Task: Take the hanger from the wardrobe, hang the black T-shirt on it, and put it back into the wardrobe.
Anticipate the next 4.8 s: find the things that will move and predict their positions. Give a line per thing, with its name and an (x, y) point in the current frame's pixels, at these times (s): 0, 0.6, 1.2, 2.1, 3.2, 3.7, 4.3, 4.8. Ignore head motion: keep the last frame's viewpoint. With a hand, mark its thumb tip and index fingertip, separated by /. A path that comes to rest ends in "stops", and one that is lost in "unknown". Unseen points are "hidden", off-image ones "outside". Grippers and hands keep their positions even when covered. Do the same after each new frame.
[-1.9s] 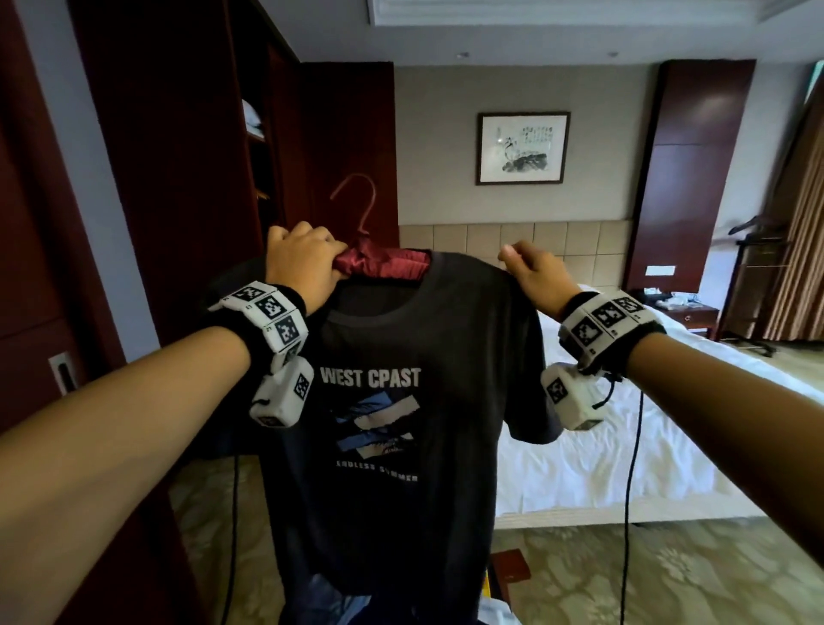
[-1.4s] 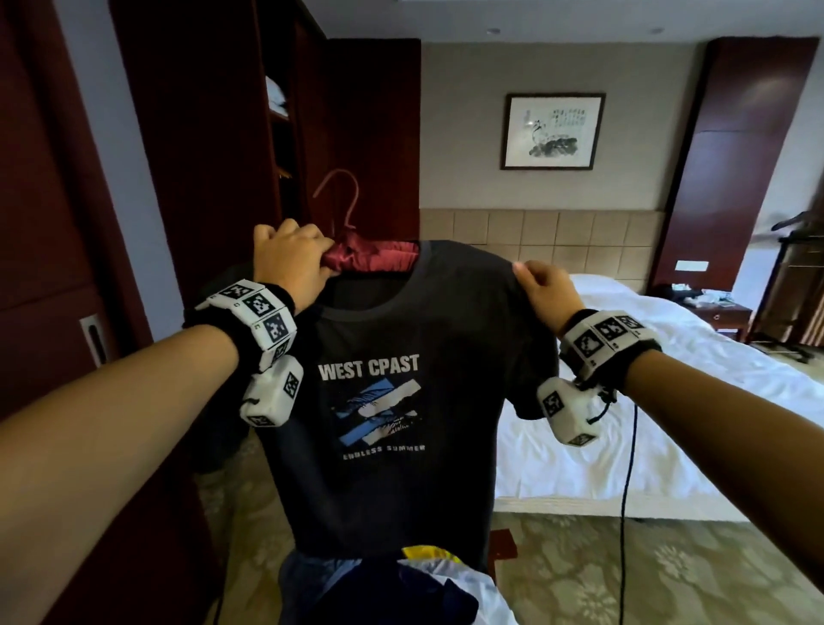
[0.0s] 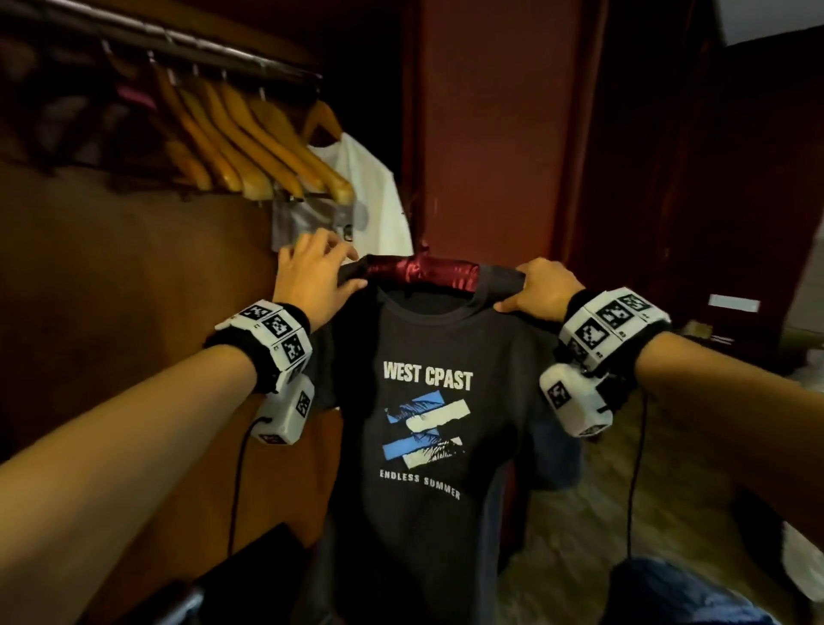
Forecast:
black T-shirt: (422, 438) (408, 349) (369, 302) (311, 267) (300, 270) (310, 265) stops
red padded hanger: (422, 271) (383, 222) (339, 179) (299, 117) (291, 121) hidden hidden hidden
wooden hanger: (299, 148) (299, 148) (299, 148) (299, 148) (299, 148) (299, 148) (285, 149) (281, 147)
left hand: (363, 280)/(351, 257) (309, 201)/(304, 165) (310, 176)/(302, 148) (283, 183)/(283, 161) (278, 183)/(277, 159) (277, 183)/(276, 159) (278, 183)/(277, 161) (273, 181)/(272, 165)
right hand: (489, 308)/(506, 296) (432, 239)/(454, 230) (370, 195)/(387, 183) (322, 146)/(341, 146) (316, 143)/(318, 130) (308, 121)/(334, 106) (304, 169)/(325, 159) (303, 185)/(332, 177)

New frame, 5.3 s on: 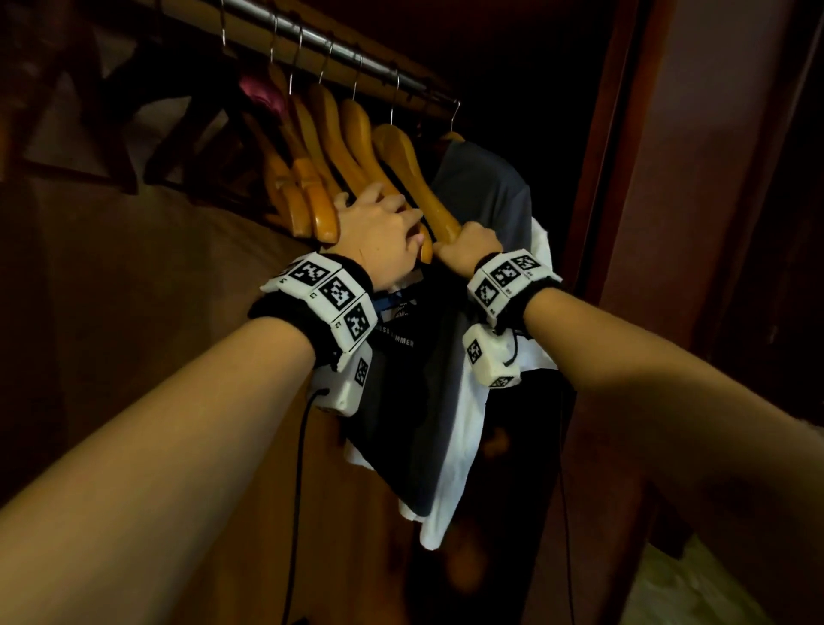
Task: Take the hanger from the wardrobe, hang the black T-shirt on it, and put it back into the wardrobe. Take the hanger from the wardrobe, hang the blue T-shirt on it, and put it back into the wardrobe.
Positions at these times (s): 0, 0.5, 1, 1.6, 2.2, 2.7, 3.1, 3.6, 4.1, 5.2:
wooden hanger: (415, 180) (424, 171) (447, 135) (637, 202) outside outside outside outside outside outside
left hand: (420, 229)/(421, 202) (414, 225)/(419, 203) (423, 230)/(427, 207) (667, 196)/(653, 227) outside outside outside outside outside outside
right hand: (431, 245)/(454, 245) (453, 231)/(473, 232) (498, 209)/(527, 208) (789, 313)/(816, 302) outside outside outside outside outside outside

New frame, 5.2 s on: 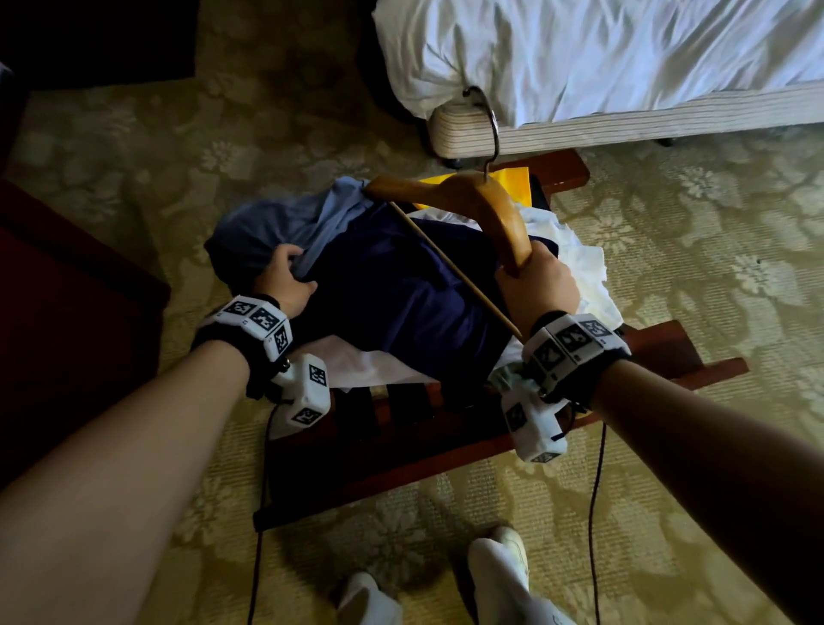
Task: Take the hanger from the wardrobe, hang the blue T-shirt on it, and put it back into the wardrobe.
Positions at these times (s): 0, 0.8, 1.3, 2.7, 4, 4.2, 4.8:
wooden hanger: (479, 204) (522, 127) hidden hidden hidden hidden hidden
blue T-shirt: (283, 235) (306, 222) outside hidden hidden hidden hidden
left hand: (313, 282)/(299, 257) (249, 151)/(262, 156) unknown
right hand: (502, 267)/(517, 261) (528, 211)/(541, 214) unknown

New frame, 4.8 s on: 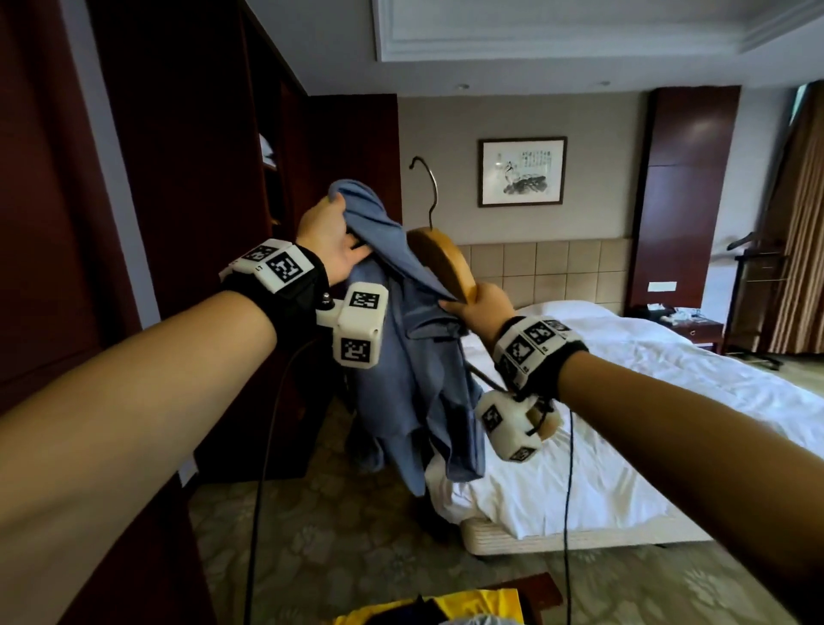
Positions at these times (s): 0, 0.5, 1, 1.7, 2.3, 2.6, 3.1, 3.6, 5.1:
wooden hanger: (440, 255) (444, 200) (474, 139) (522, 184) (434, 207) (445, 183) (507, 181) (487, 215) (477, 199)
blue T-shirt: (409, 354) (414, 384) (431, 384) (440, 379) (424, 413) (440, 395) (445, 358) (435, 412) (426, 422)
left hand: (344, 194)/(358, 194) (329, 262)/(334, 260) (353, 331)/(348, 317) (323, 270)/(334, 274) (417, 230)/(419, 236) (405, 292)/(395, 275) (348, 275)/(346, 277) (404, 223)/(410, 236) (433, 224)/(444, 218)
right hand: (437, 299)/(453, 301) (461, 250)/(473, 247) (481, 204)/(499, 198) (522, 241)/(541, 244) (417, 267)/(431, 267) (450, 250)/(456, 252) (506, 245)/(509, 248) (457, 248)/(488, 274) (461, 233)/(474, 266)

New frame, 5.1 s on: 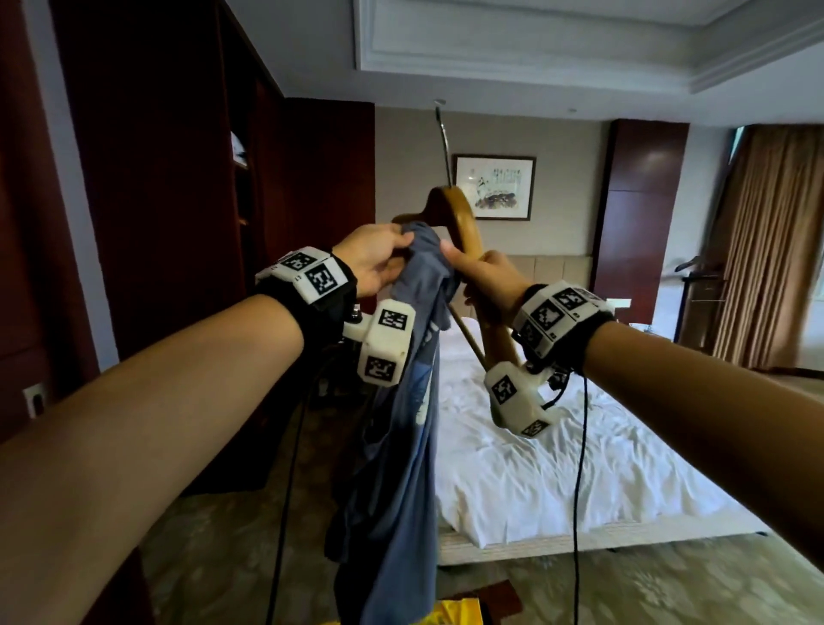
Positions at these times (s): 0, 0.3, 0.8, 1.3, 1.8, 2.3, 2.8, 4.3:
wooden hanger: (453, 214) (444, 193) (444, 185) (461, 182) (467, 186) (509, 217) (535, 237) (564, 129)
blue T-shirt: (397, 432) (408, 424) (464, 441) (426, 430) (432, 423) (408, 422) (397, 440) (416, 437)
left hand: (409, 235)/(421, 231) (429, 227)/(436, 223) (436, 299)/(430, 238) (446, 335)/(428, 313) (402, 370)/(404, 369) (343, 331)/(364, 336) (370, 280)/(388, 271) (396, 256)/(429, 257)
right hand: (437, 245)/(448, 278) (430, 258)/(443, 265) (443, 252)/(457, 248) (453, 246)/(471, 249) (449, 247)/(462, 253) (489, 271)/(504, 275) (508, 263)/(528, 259) (567, 142)/(540, 165)

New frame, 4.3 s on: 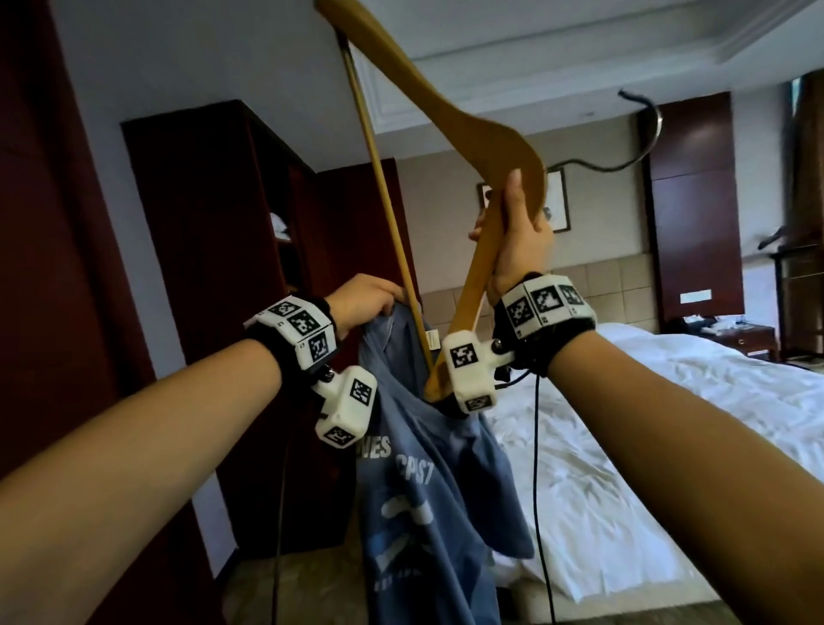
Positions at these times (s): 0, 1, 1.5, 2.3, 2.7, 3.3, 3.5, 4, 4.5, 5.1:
wooden hanger: (502, 167) (429, 308) (432, 333) (459, 296) (469, 299) (449, 314) (437, 316) (410, 326) (404, 322) (402, 304)
blue T-shirt: (425, 490) (373, 456) (367, 471) (432, 458) (420, 465) (407, 476) (398, 479) (393, 515) (403, 531) (427, 511)
left hand: (380, 312)/(415, 306) (303, 229)/(316, 243) (318, 251)/(329, 266) (309, 330)/(315, 326) (292, 305)/(300, 317) (272, 330)/(264, 336) (268, 325)/(268, 329) (347, 333)/(347, 343) (407, 365)/(394, 316) (392, 329)/(377, 302)
right hand: (509, 178)/(489, 205) (419, 327)/(418, 333) (426, 359)/(429, 364) (459, 308)/(467, 289) (476, 316)/(483, 297) (456, 330)/(460, 308) (441, 333)/(442, 307) (406, 340)/(414, 325) (393, 338)/(401, 323) (476, 327)/(485, 351)

